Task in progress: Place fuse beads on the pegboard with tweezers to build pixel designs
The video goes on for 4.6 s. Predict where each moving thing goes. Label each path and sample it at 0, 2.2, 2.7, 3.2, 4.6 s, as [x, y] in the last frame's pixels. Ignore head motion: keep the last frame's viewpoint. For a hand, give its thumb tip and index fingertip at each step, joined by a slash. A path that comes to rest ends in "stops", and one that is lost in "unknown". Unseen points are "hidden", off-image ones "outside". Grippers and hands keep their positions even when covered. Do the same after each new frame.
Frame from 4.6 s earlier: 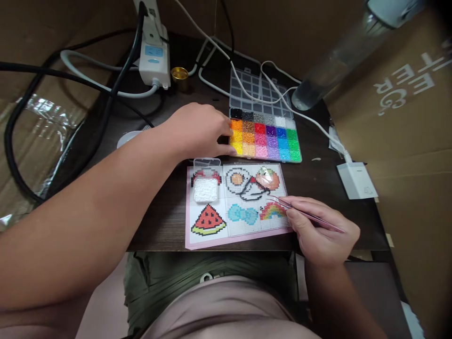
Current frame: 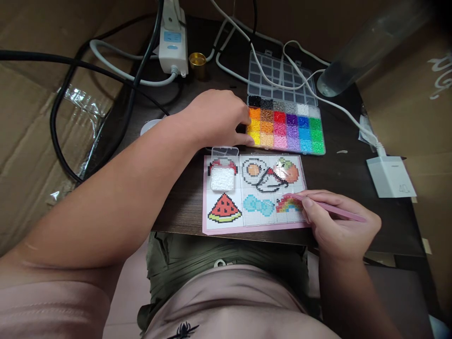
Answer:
pink tweezers: [326, 207] [328, 207] [328, 207] [324, 207] [290, 212]
right hand: [298, 194]/[298, 199] [298, 196]/[299, 199] [298, 195]/[299, 199] [298, 194]/[298, 201] [275, 207]/[270, 200]

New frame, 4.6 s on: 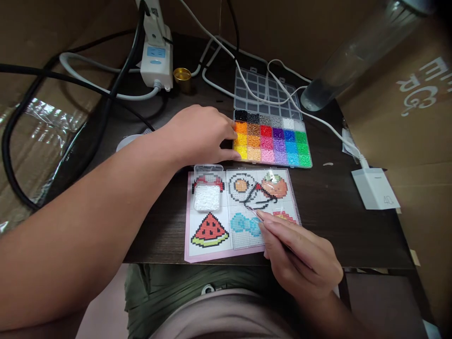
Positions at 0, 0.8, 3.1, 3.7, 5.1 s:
pink tweezers: [281, 235] [279, 233] [288, 235] [321, 220] [313, 216]
right hand: [265, 227]/[259, 224] [264, 224]/[252, 223] [269, 225]/[269, 219] [300, 210]/[298, 209] [292, 206]/[288, 203]

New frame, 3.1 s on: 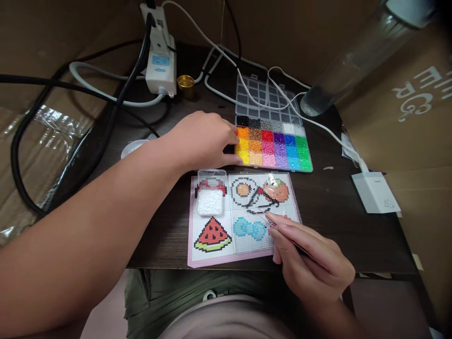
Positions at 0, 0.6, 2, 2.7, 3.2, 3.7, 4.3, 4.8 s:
pink tweezers: [291, 239] [323, 224] [315, 220] [315, 220] [314, 221] [314, 231] [314, 228] [312, 222]
right hand: [272, 229]/[272, 223] [301, 214]/[299, 213] [294, 209]/[290, 206] [295, 209]/[290, 208] [292, 210]/[289, 208] [289, 220]/[285, 222] [290, 217]/[288, 218] [288, 212]/[288, 211]

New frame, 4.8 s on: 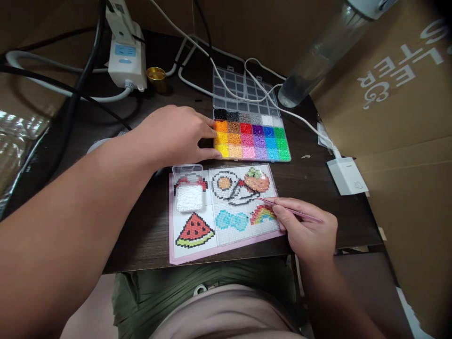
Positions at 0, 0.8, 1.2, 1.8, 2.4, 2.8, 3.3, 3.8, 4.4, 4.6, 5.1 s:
pink tweezers: [290, 210] [286, 210] [287, 210] [286, 210] [287, 209] [286, 209] [281, 223] [269, 224] stops
right hand: [268, 202]/[268, 202] [268, 204]/[265, 202] [269, 204]/[266, 202] [269, 204]/[265, 202] [267, 202]/[267, 201] [265, 201]/[264, 201] [266, 216]/[262, 207] [255, 213]/[245, 210] stops

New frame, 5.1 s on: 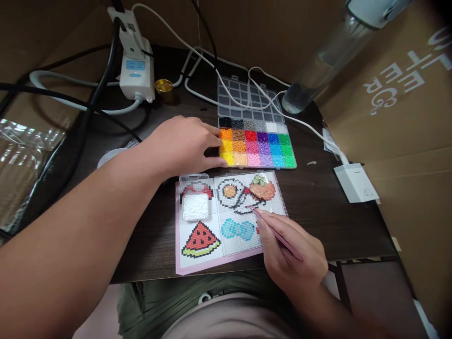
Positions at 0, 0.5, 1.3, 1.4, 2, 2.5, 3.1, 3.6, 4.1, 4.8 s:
pink tweezers: [276, 234] [278, 235] [277, 232] [277, 232] [278, 234] [297, 197] [299, 190] [304, 189] [289, 232] [283, 226]
right hand: [263, 218]/[253, 221] [263, 220]/[252, 220] [263, 220]/[251, 218] [262, 220]/[251, 218] [263, 221]/[253, 220] [281, 183]/[276, 188] [282, 179]/[281, 187] [289, 172]/[288, 185] [274, 222]/[267, 219] [269, 214]/[256, 215]

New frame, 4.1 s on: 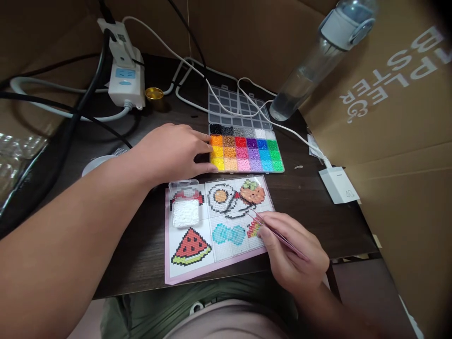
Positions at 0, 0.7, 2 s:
right hand: [264, 226]/[257, 223] [259, 218]/[246, 219] [258, 217]/[245, 218]

